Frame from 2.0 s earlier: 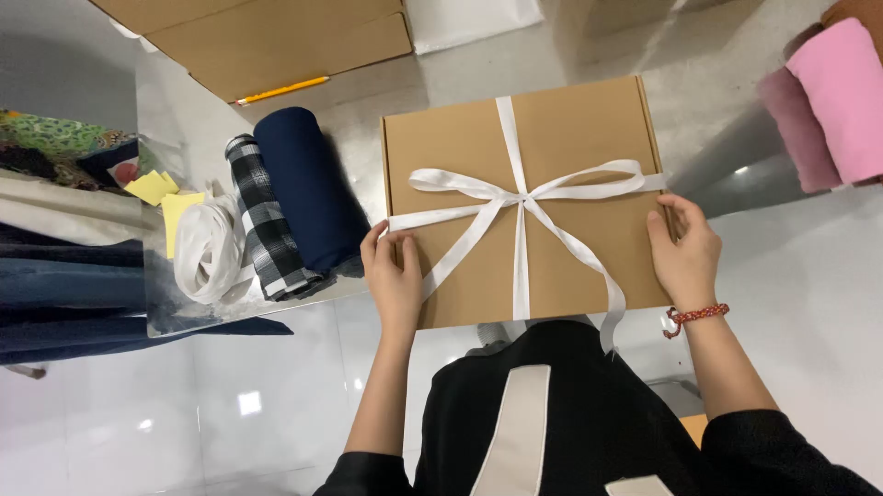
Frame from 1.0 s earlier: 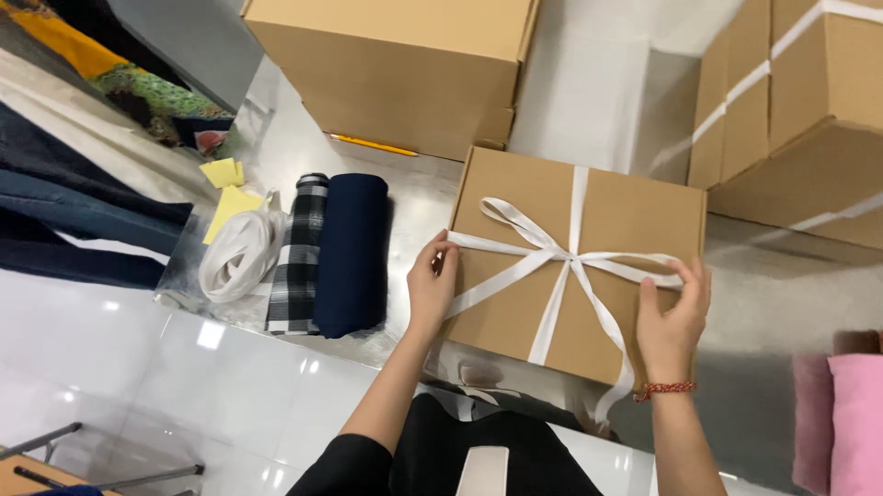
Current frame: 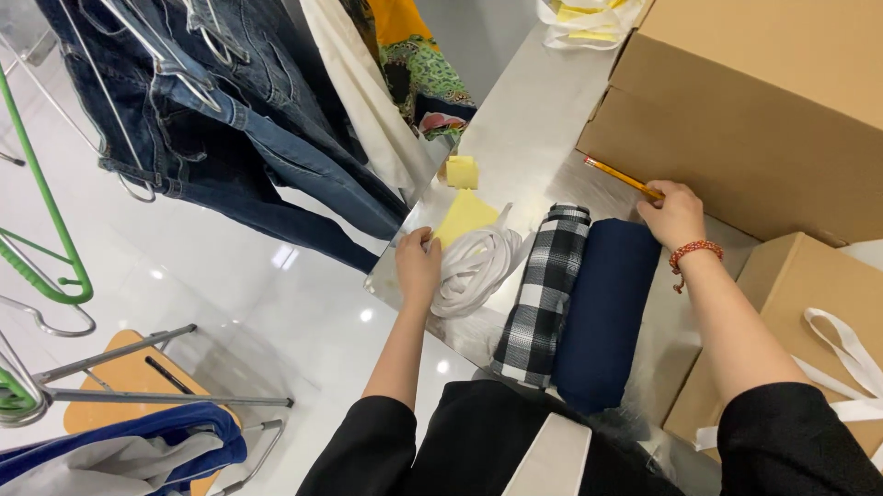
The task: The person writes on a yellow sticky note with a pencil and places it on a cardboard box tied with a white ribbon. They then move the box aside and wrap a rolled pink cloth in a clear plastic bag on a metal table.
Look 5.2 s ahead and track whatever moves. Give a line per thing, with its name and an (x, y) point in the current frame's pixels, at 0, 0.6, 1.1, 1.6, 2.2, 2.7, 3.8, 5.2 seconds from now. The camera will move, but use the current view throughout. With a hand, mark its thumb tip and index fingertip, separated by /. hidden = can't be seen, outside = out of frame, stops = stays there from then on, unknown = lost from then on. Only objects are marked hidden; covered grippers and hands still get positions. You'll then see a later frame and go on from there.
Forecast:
yellow pencil: (624, 178) (606, 201) (570, 198) (518, 227) (588, 207) (781, 383) outside outside
yellow sticky note: (465, 218) (474, 216) (481, 214) (472, 216) (508, 239) (769, 440) outside outside
left hand: (434, 242)/(429, 232) (449, 238)/(442, 237) (451, 225)/(451, 214) (449, 231)/(442, 220) (481, 229)/(492, 231) (779, 403)/(786, 420) outside outside
right hand: (639, 204)/(649, 185) (628, 218)/(634, 209) (588, 225)/(578, 219) (536, 251)/(530, 247) (580, 235)/(575, 224) (805, 410)/(784, 378) outside outside

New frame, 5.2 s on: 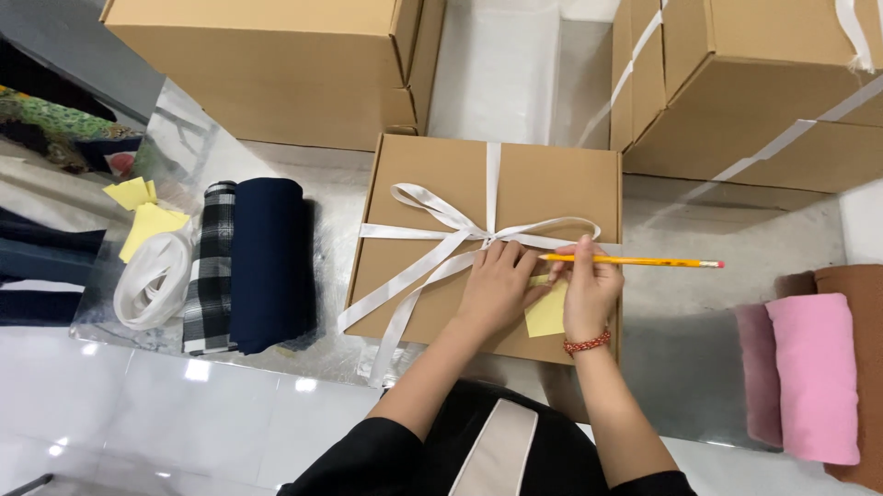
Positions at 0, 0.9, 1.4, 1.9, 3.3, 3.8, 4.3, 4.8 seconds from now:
yellow pencil: (631, 260) (587, 246) (590, 244) (594, 239) (610, 236) (613, 234) (625, 235) (624, 234)
left hand: (541, 292)/(533, 263) (532, 295)/(523, 236) (534, 295)/(524, 239) (536, 292)/(526, 236) (542, 286)/(530, 244) stops
right hand: (584, 235)/(556, 252) (534, 253)/(545, 272) (542, 251)/(550, 271) (546, 251)/(555, 269) (561, 247)/(568, 266) (564, 246)/(571, 265) (570, 241)/(576, 261) (574, 242)/(578, 264)

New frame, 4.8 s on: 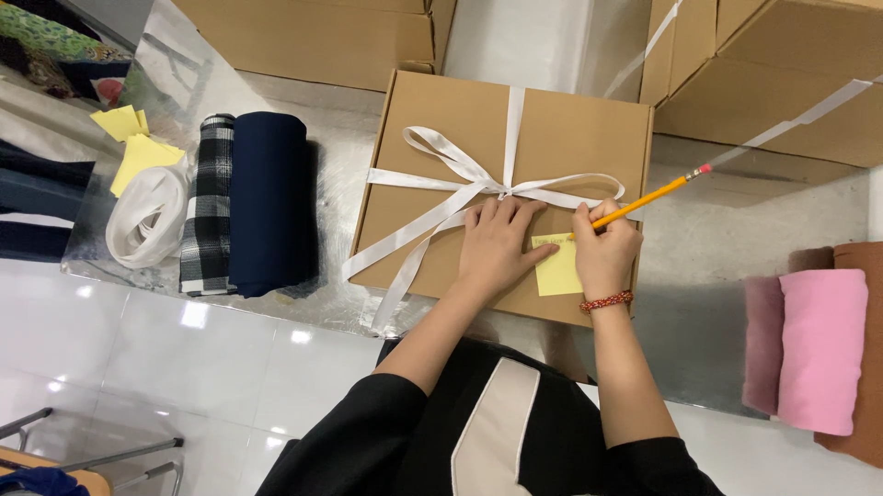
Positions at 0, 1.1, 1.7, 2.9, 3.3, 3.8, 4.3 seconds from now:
yellow pencil: (640, 201) (653, 205) (656, 204) (600, 203) (598, 201) (608, 197) (623, 203)
left hand: (549, 249)/(541, 207) (550, 249)/(540, 209) (549, 249)/(539, 208) (543, 265)/(537, 217) stops
right hand: (586, 208)/(588, 230) (595, 206)/(597, 226) (599, 208)/(600, 227) (542, 216)/(551, 237) (548, 218)/(557, 238) (554, 217)/(563, 238) (561, 212)/(568, 235)

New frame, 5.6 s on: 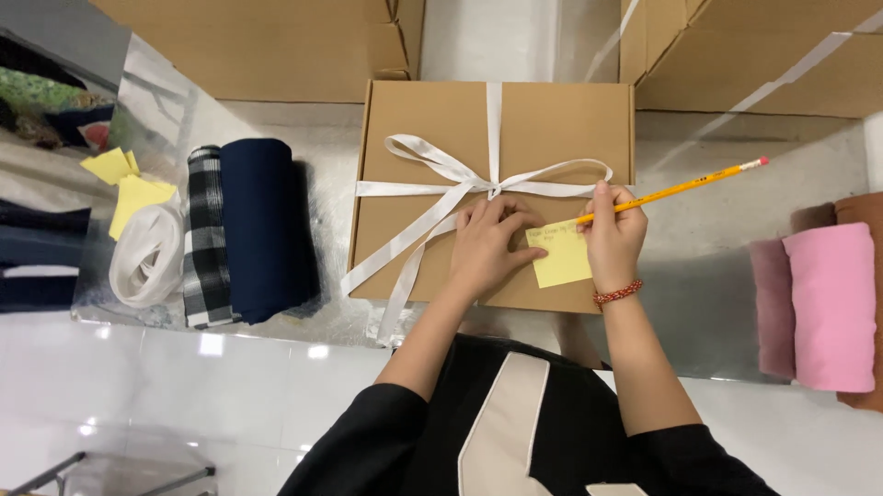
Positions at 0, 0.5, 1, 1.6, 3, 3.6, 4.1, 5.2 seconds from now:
yellow pencil: (671, 190) (604, 152) (511, 203) (323, 118) (302, 102) stops
yellow sticky note: (561, 254) (561, 254) (561, 254) (561, 254) (561, 254) (561, 254) (573, 246) (552, 114)
left hand: (543, 257)/(537, 226) (543, 247)/(536, 222) (535, 223)/(531, 217) (320, 114)/(330, 119) (551, 262)/(551, 236) (536, 256)/(534, 216) (514, 250)/(522, 213) (536, 242)/(545, 219)
right hand: (602, 182)/(592, 211) (588, 196)/(575, 201) (530, 230)/(524, 225) (424, 139)/(418, 126) (567, 171)/(561, 160) (640, 234)/(632, 235) (616, 256)/(624, 248) (587, 126)/(580, 114)

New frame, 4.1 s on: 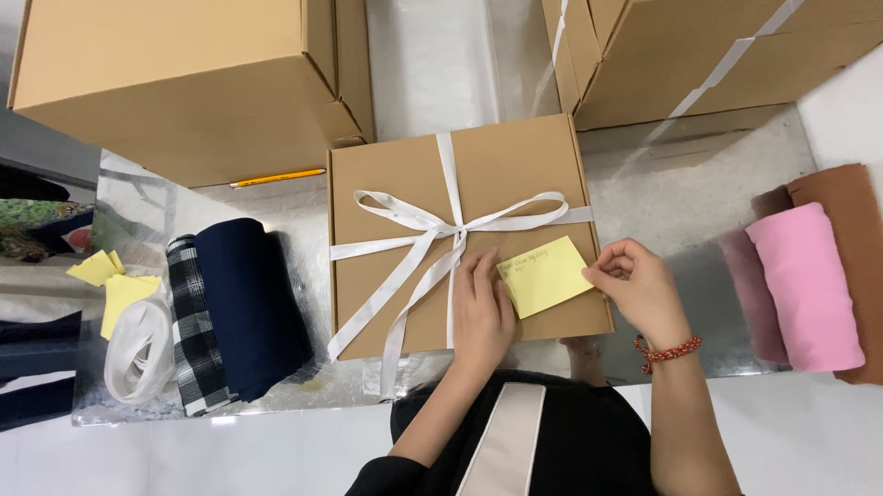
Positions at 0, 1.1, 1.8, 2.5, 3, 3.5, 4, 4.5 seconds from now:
cardboard box tied with white ribbon: (462, 237) (462, 237) (462, 237) (462, 237) (471, 238) (449, 207) (501, 141) outside
yellow sticky note: (545, 277) (500, 161) (501, 153) (485, 171) stops
left hand: (494, 286)/(493, 252) (512, 275)/(516, 253) (493, 193)/(476, 160) (424, 203)/(405, 175) (337, 274)/(351, 275) (262, 284)/(300, 277) (270, 263)/(310, 230) (402, 66)/(438, 70)
right hand: (592, 275)/(597, 265) (542, 155)/(534, 146) (524, 166)/(520, 155) (607, 171)/(605, 143) (623, 268)/(601, 264) (631, 270)/(611, 237) (752, 203)/(714, 177) outside

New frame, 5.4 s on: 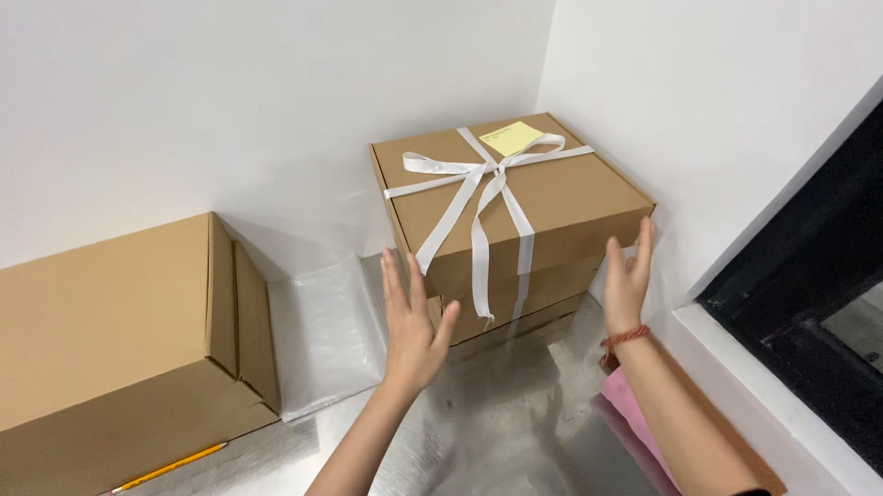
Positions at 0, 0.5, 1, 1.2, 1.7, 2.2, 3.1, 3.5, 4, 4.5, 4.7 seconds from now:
clear plastic bag: (324, 338) (324, 338) (324, 338) (324, 338) (312, 333) (417, 427) (428, 403) (422, 422) outside outside outside
left hand: (453, 300)/(405, 248) (472, 293)/(468, 247) (384, 415)/(354, 384) (335, 460)/(310, 444) (325, 467)/(306, 450) (312, 467)/(316, 458) outside/(358, 489) outside outside outside outside
right hand: (614, 234)/(649, 217) (564, 249)/(589, 202) (480, 376)/(481, 358) (405, 399)/(411, 372) (390, 364)/(397, 366) (533, 425)/(538, 427) (439, 443)/(441, 430) (443, 447)/(448, 442) outside outside outside

